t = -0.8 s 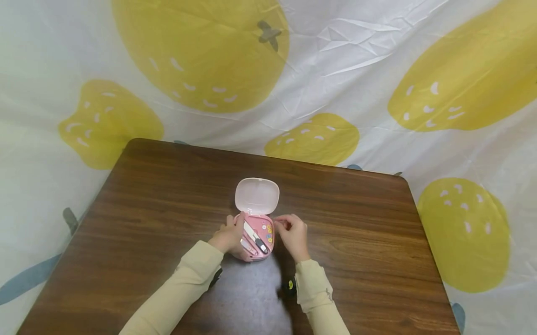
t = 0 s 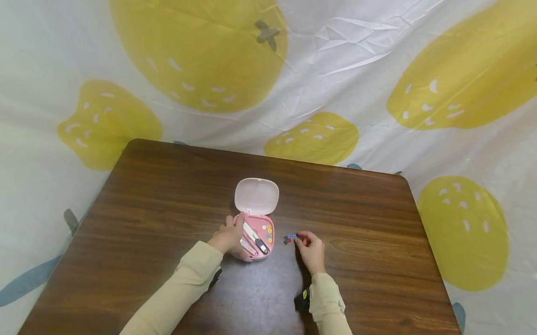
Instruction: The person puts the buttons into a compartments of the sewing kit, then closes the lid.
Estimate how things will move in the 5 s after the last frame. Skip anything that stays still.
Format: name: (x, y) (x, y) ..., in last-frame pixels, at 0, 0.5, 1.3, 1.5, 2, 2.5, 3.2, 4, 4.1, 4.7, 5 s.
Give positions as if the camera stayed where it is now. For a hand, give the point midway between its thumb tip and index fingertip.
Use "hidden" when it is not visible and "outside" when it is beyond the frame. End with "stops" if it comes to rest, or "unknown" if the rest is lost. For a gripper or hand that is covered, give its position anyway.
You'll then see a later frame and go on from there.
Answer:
blue button: (294, 235) (294, 237) (295, 238) (290, 236) hidden hidden (266, 232) stops
right hand: (298, 232) (296, 232) (298, 234) (294, 232) (270, 229) (268, 228) (292, 228) (292, 233) (293, 234) stops

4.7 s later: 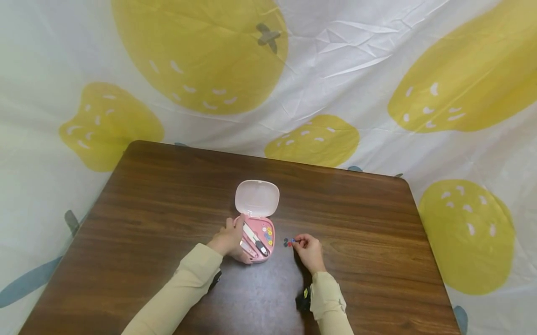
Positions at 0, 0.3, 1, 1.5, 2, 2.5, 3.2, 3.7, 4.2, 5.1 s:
blue button: (293, 240) (294, 241) hidden hidden (259, 224) stops
right hand: (296, 238) (296, 238) (268, 222) (264, 220) (276, 219) (294, 235) (291, 240) (293, 241) (286, 235) (264, 225)

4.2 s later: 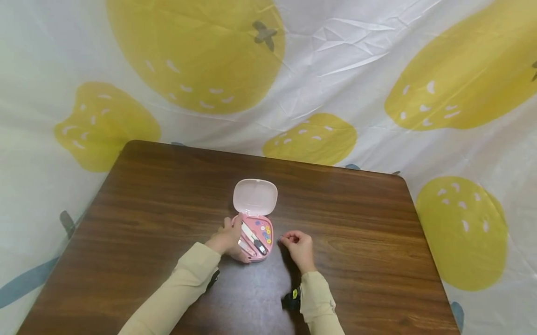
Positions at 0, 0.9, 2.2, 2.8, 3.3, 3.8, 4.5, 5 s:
red button: (281, 238) hidden (257, 228) stops
dark green button: hidden hidden (284, 243) (285, 243) (273, 233) (268, 232) (260, 232) (260, 232)
right hand: (285, 234) (262, 224) (288, 240) (288, 240) (278, 230) (265, 229) (289, 227) (287, 234)

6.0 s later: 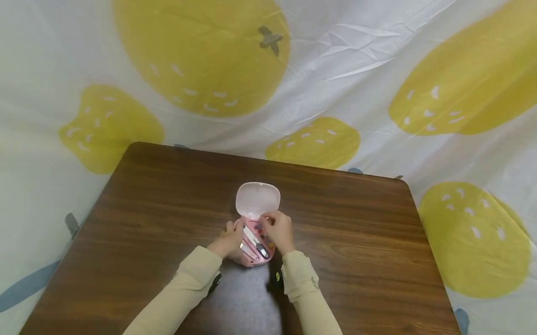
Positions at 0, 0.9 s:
pink sewing kit lid: (258, 200) (253, 225)
right hand: (266, 213) (274, 221)

